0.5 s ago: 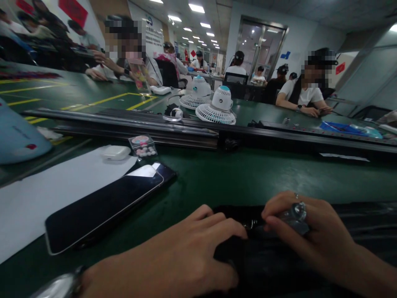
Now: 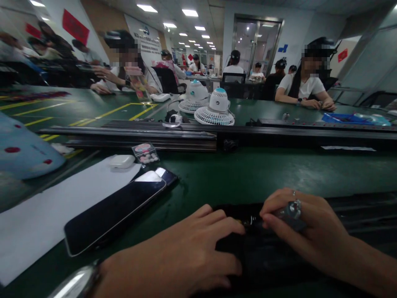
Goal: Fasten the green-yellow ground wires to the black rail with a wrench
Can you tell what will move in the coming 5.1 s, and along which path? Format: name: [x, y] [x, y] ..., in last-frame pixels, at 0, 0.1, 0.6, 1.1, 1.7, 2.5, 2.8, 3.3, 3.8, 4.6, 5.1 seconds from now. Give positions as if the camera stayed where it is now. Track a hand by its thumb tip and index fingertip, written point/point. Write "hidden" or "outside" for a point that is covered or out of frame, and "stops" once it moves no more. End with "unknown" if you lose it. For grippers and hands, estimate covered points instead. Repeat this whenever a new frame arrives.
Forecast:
left hand: [229, 283]/[236, 278] [227, 289]/[238, 278] [224, 284]/[238, 292] [236, 284]/[240, 286] [238, 279]/[242, 269] [234, 280]/[239, 281] [237, 290]/[245, 277] [238, 286]/[239, 285] [235, 286]/[242, 283] [235, 275]/[240, 277] [233, 274]/[238, 275]

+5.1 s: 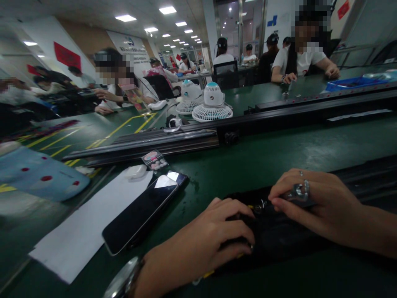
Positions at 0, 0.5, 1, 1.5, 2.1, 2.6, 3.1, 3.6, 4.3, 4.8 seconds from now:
silver open-end wrench: [290, 195] [289, 197] [291, 195] [289, 200] [290, 198] [293, 204] [289, 201] [292, 196] stops
left hand: [250, 252]/[254, 252] [241, 236]/[265, 239] [247, 248]/[259, 215] [250, 254]/[259, 207] [250, 250]/[259, 210] [245, 241]/[259, 209] [252, 254]/[259, 209] [244, 240]/[260, 206] [243, 236]/[259, 208] [243, 233]/[259, 209]
right hand: [276, 201]/[275, 205] [276, 202]/[273, 204] [276, 203]/[274, 206] [275, 206]/[273, 209] [279, 206]/[273, 208] [281, 209]/[273, 216] [275, 209]/[273, 210] [282, 200]/[276, 206] [276, 205]/[276, 209] [278, 203]/[276, 206]

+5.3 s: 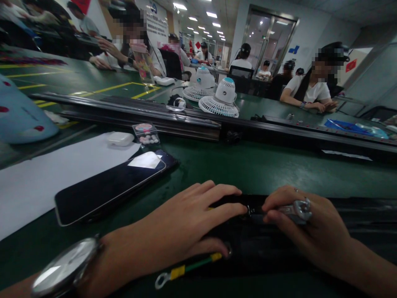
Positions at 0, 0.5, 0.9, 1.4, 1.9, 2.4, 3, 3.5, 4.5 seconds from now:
left hand: [229, 254]/[247, 216] [222, 229]/[247, 216] [229, 237]/[245, 219] [232, 244]/[247, 218] [229, 246]/[246, 220] [231, 253]/[245, 219] [233, 250]/[247, 218] [236, 257]/[245, 222] [228, 238]/[243, 221]
right hand: [270, 215]/[267, 216] [276, 211]/[271, 214] [271, 214]/[264, 216] [275, 213]/[273, 216] [276, 210]/[268, 215] [270, 216]/[270, 218] [276, 210]/[274, 213] [268, 222]/[270, 217] [279, 212]/[272, 213]

